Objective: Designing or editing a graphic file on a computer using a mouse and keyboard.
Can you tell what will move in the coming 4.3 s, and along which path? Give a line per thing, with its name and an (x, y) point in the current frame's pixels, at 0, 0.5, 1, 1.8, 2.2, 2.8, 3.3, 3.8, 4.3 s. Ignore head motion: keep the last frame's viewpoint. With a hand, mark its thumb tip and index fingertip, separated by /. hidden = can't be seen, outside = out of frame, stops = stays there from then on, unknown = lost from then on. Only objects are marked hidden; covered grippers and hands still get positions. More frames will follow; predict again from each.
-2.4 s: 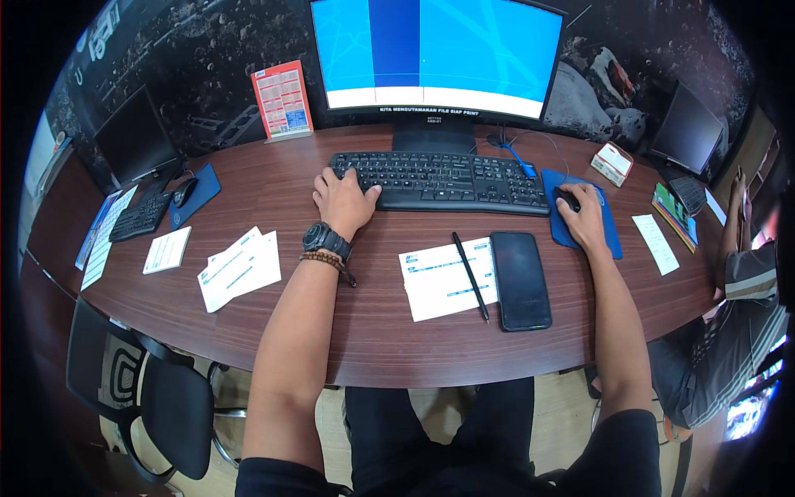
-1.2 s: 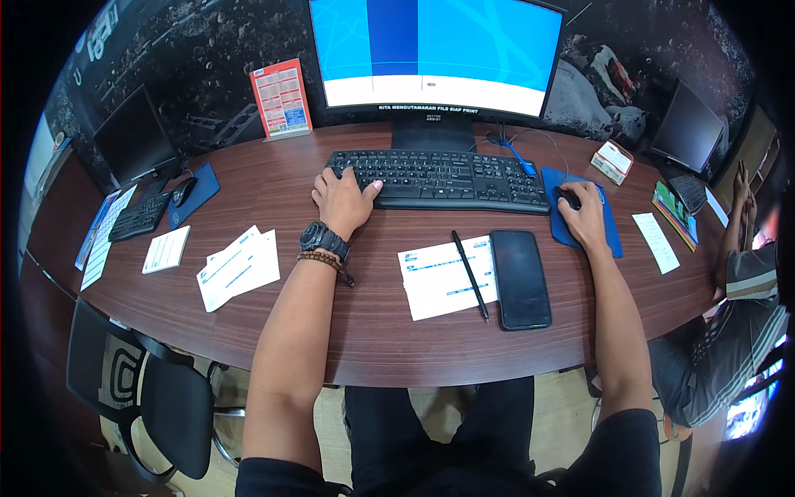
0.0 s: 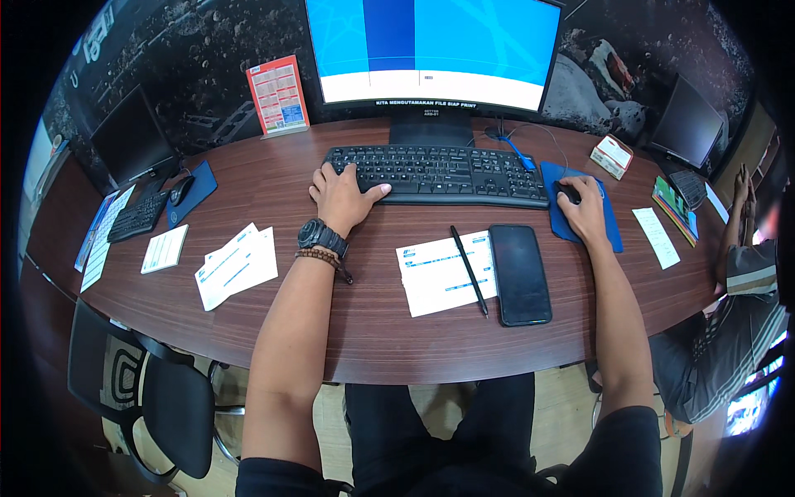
left hand: (384, 188)/(350, 170) (385, 194)/(367, 175) (382, 192)/(330, 182) unknown

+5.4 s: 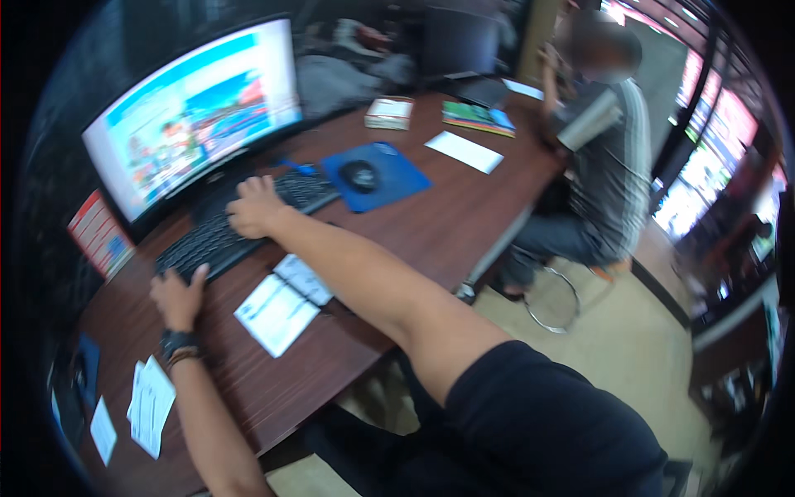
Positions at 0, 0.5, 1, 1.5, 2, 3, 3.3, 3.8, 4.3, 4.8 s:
black wired computer mouse: (359, 175) (344, 181) (346, 178) (340, 169) (347, 179) stops
left hand: (201, 271)/(171, 276) (190, 278)/(161, 277) (189, 280)/(159, 279) (184, 280)/(156, 278) (207, 278)/(173, 285) unknown
right hand: (233, 224)/(233, 216) (326, 190)/(328, 176) (330, 188)/(329, 171) (322, 183)/(327, 160) (340, 182)/(338, 167) stops

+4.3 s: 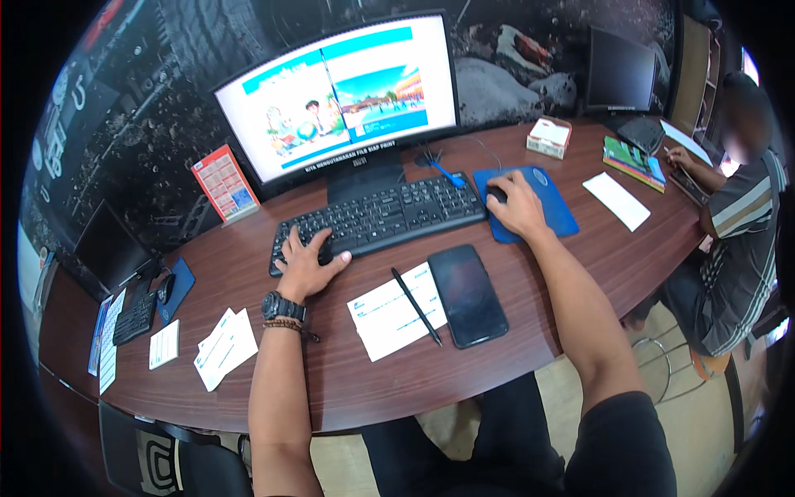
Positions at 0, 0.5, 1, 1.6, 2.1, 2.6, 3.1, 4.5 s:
left hand: (348, 259)/(327, 233) (350, 254)/(324, 232) (332, 241)/(300, 244) (339, 247)/(318, 236) (339, 247)/(317, 236) (340, 247)/(318, 236) (332, 243)/(303, 237) (332, 248)/(280, 232)

